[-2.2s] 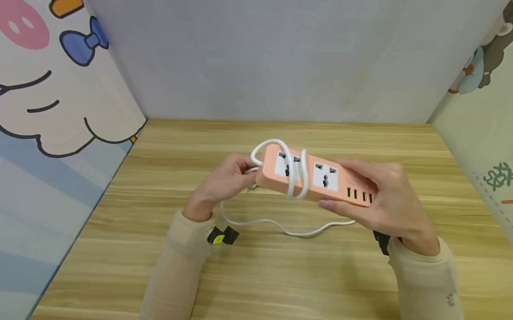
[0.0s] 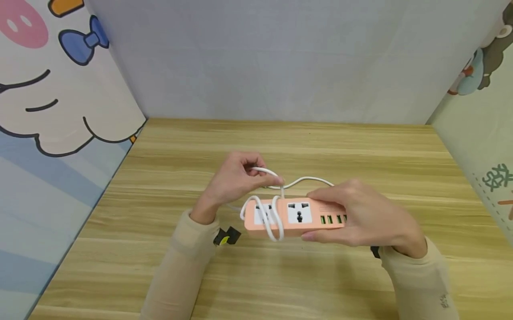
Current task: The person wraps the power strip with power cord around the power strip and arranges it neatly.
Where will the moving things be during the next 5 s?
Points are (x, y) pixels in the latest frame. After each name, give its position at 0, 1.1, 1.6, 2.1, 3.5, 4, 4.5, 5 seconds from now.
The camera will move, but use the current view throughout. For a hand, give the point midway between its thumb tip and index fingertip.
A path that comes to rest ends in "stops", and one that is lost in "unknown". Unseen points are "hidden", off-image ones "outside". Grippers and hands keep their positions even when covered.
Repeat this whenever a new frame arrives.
pink power strip with white cord: (298, 215) (293, 213) (298, 198) (300, 194) (303, 178) (306, 169) (310, 156) (316, 150)
left hand: (268, 181) (272, 184) (274, 182) (273, 185) (278, 186) (276, 184) (279, 181) (281, 179)
right hand: (300, 224) (296, 221) (302, 208) (305, 205) (309, 191) (304, 178) (312, 172) (316, 164)

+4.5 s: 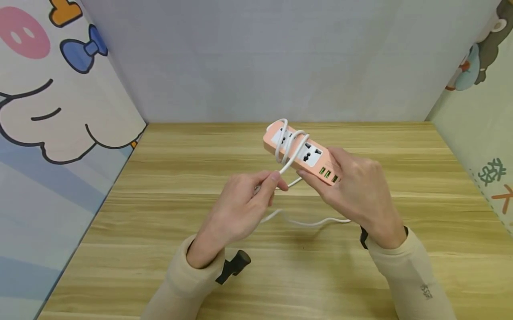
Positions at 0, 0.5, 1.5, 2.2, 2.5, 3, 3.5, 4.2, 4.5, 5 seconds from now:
pink power strip with white cord: (307, 156) (313, 150) (329, 143) (332, 143) (328, 144) (327, 141) (377, 124) (343, 148) (329, 164) (315, 187)
left hand: (278, 181) (279, 179) (281, 179) (273, 182) (266, 185) (253, 187) (249, 179) (247, 167) (245, 165) (244, 165)
right hand: (310, 172) (313, 164) (324, 155) (330, 156) (327, 157) (324, 153) (367, 136) (339, 157) (328, 172) (314, 193)

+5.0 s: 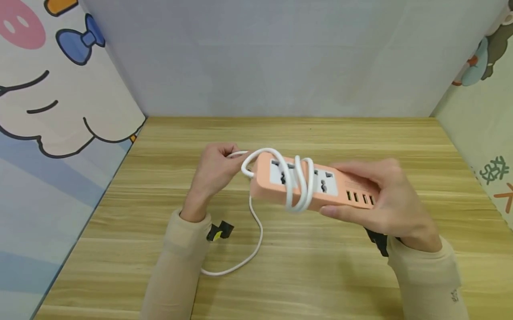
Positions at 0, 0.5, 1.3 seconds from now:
pink power strip with white cord: (315, 186) (308, 196) (301, 209)
right hand: (314, 192) (307, 201) (300, 214)

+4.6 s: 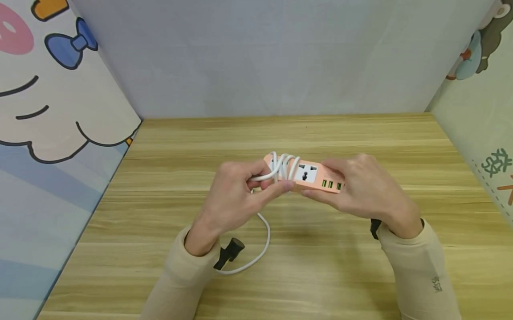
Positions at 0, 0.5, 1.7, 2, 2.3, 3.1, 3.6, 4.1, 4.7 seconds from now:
pink power strip with white cord: (305, 176) (307, 166) (321, 143) (323, 145) (322, 149) (319, 156) (320, 161) (312, 170) (294, 197)
left hand: (271, 190) (275, 193) (278, 179) (270, 182) (257, 183) (247, 185) (247, 174) (251, 167) (244, 163)
right hand: (309, 188) (310, 181) (320, 153) (321, 154) (320, 157) (318, 163) (320, 169) (310, 179) (292, 202)

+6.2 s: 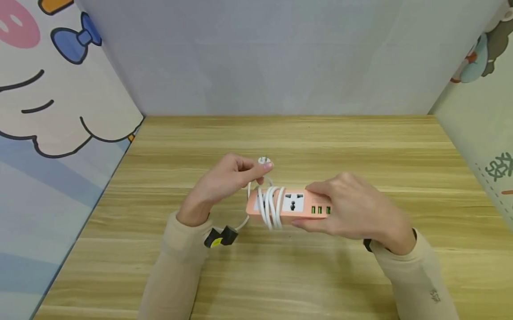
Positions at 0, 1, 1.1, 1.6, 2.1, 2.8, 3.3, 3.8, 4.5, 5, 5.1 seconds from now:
pink power strip with white cord: (293, 205) (291, 191) (291, 190) (296, 183) (298, 180) (302, 171) (305, 156) (320, 138) (332, 135) (326, 150) (324, 150)
left hand: (263, 175) (272, 174) (271, 174) (268, 174) (270, 175) (272, 174) (276, 171) (285, 173) (287, 182) (266, 190) (266, 192)
right hand: (299, 215) (299, 201) (298, 200) (300, 192) (302, 190) (304, 180) (306, 165) (319, 152) (329, 148) (324, 159) (323, 160)

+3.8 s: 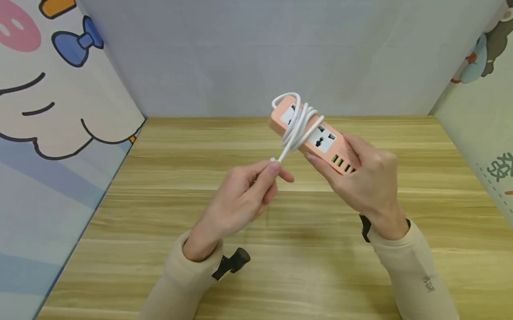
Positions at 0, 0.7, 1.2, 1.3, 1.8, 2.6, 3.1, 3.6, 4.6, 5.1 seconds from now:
pink power strip with white cord: (317, 140) (329, 137) (322, 151) (320, 152) (319, 162) (313, 200) (302, 229) (295, 239) (302, 204) (305, 190)
left hand: (281, 175) (283, 184) (263, 192) (262, 194) (266, 199) (263, 167) (261, 159) (256, 155) (247, 165) (249, 174)
right hand: (316, 154) (326, 149) (320, 160) (320, 162) (319, 168) (311, 199) (301, 226) (295, 244) (304, 214) (311, 200)

